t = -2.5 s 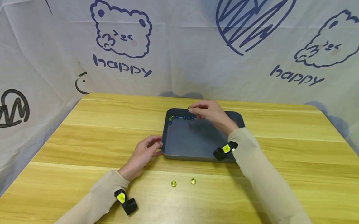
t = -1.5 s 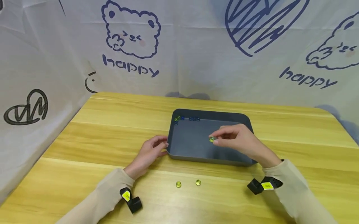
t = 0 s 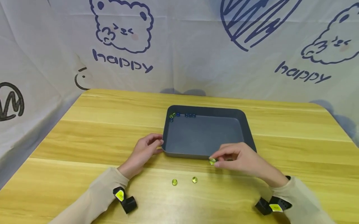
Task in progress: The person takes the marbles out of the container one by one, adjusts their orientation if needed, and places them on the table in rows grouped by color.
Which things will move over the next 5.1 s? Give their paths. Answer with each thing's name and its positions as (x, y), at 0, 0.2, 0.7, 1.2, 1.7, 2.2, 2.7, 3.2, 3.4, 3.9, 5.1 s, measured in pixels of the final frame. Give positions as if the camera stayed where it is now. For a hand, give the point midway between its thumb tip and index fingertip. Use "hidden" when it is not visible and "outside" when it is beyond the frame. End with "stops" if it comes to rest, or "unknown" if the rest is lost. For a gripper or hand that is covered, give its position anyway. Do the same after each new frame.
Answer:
yellow-green glass marble: (213, 162) (212, 166) (215, 169) (213, 180) stops
right hand: (210, 159) (210, 164) (212, 167) (210, 177) (209, 178) (209, 178) (209, 178) (209, 178) (210, 178) (210, 179) (212, 137)

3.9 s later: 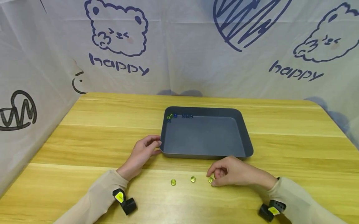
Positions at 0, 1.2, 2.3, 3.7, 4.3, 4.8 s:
yellow-green glass marble: (171, 115) (171, 115) (171, 115) hidden (170, 118) (179, 104)
right hand: (207, 178) (208, 136) (173, 113) (168, 118) (169, 115) (177, 105)

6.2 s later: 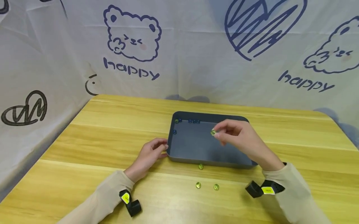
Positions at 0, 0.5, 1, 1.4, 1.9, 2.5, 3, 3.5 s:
yellow-green glass marble: (213, 133) (224, 154) (232, 169) (231, 174) (237, 187) (236, 187) (234, 186) (233, 187)
right hand: (212, 133) (221, 152) (228, 166) (228, 172) (233, 183) (233, 184) (231, 182) (229, 184)

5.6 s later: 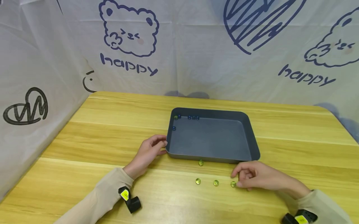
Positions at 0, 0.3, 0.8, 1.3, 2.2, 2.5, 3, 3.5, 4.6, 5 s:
right hand: (231, 176) (234, 174) (239, 165) (220, 138) (194, 111) (187, 111) (181, 113) (176, 116) (174, 120) (174, 120)

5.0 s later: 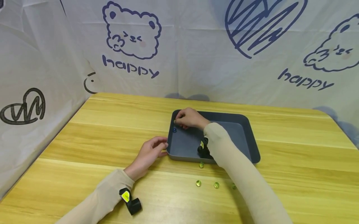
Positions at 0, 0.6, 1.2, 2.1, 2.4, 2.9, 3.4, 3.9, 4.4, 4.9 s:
yellow-green glass marble: (175, 121) (178, 112) (187, 116) (199, 140) (207, 146) (229, 162) (242, 170) (249, 183) (250, 185) (251, 187)
right hand: (174, 122) (177, 113) (186, 115) (198, 139) (206, 145) (226, 159) (239, 167) (245, 178) (247, 182) (248, 184)

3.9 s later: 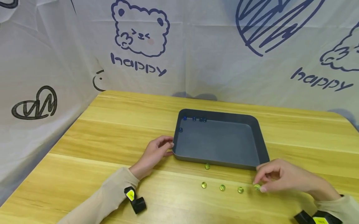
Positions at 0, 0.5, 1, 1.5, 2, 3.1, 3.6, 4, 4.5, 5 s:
right hand: (253, 181) (255, 185) (256, 187) (254, 188) (254, 189) (254, 188) (254, 187) (254, 188) (257, 187) (259, 185)

